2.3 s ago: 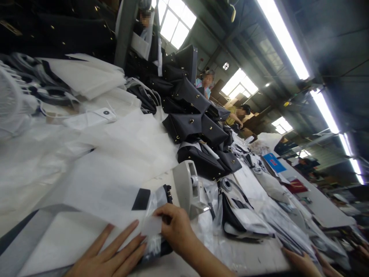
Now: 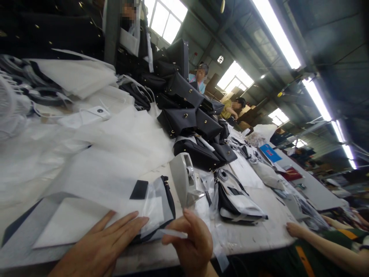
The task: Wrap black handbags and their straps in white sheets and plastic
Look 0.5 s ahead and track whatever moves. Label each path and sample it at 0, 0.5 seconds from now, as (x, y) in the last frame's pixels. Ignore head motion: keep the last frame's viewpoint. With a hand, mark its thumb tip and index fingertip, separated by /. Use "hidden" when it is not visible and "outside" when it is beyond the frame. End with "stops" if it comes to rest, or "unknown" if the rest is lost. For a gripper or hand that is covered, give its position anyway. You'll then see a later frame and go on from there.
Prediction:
clear plastic strip: (153, 209) (155, 228)
left hand: (106, 253)/(147, 224) (109, 255)/(149, 238)
right hand: (169, 236)/(189, 213) (178, 273)/(166, 262)

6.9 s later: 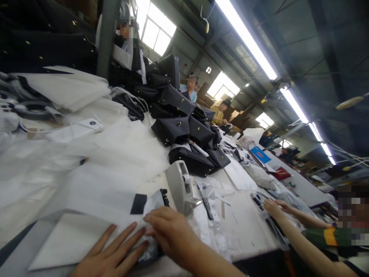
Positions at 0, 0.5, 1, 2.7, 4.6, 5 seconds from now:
black handbag wrapped in white sheet: (89, 229) (102, 230) (108, 229) hidden (120, 216) (123, 213)
clear plastic strip: (152, 219) (150, 221) (157, 214) hidden (166, 212) (166, 201)
right hand: (148, 230)/(141, 220) (146, 253)/(146, 230) (156, 240)/(151, 221) (190, 162)/(188, 153) outside/(135, 257) outside/(125, 249)

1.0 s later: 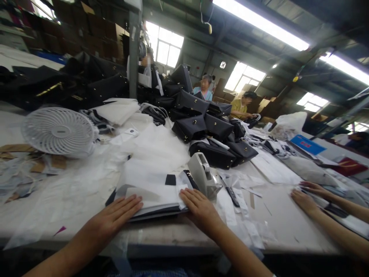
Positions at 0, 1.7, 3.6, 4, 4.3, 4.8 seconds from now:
black handbag wrapped in white sheet: (151, 196) hidden (157, 191) (159, 188) (159, 182) (153, 161)
clear plastic strip: (183, 191) hidden (190, 190) (189, 181) (186, 175) (180, 149)
clear plastic strip: hidden hidden (169, 237) (160, 230) (161, 223) (146, 216)
right hand: (185, 211)/(179, 195) (208, 151)/(205, 145) (171, 235)/(170, 216) (163, 228)/(163, 207) (162, 229)/(165, 202) (157, 210)/(160, 192)

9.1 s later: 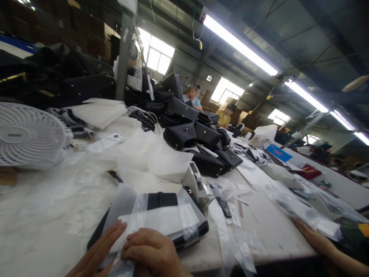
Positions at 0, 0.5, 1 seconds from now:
right hand: (133, 261)/(115, 265) (141, 197)/(140, 199) (145, 190)/(141, 182)

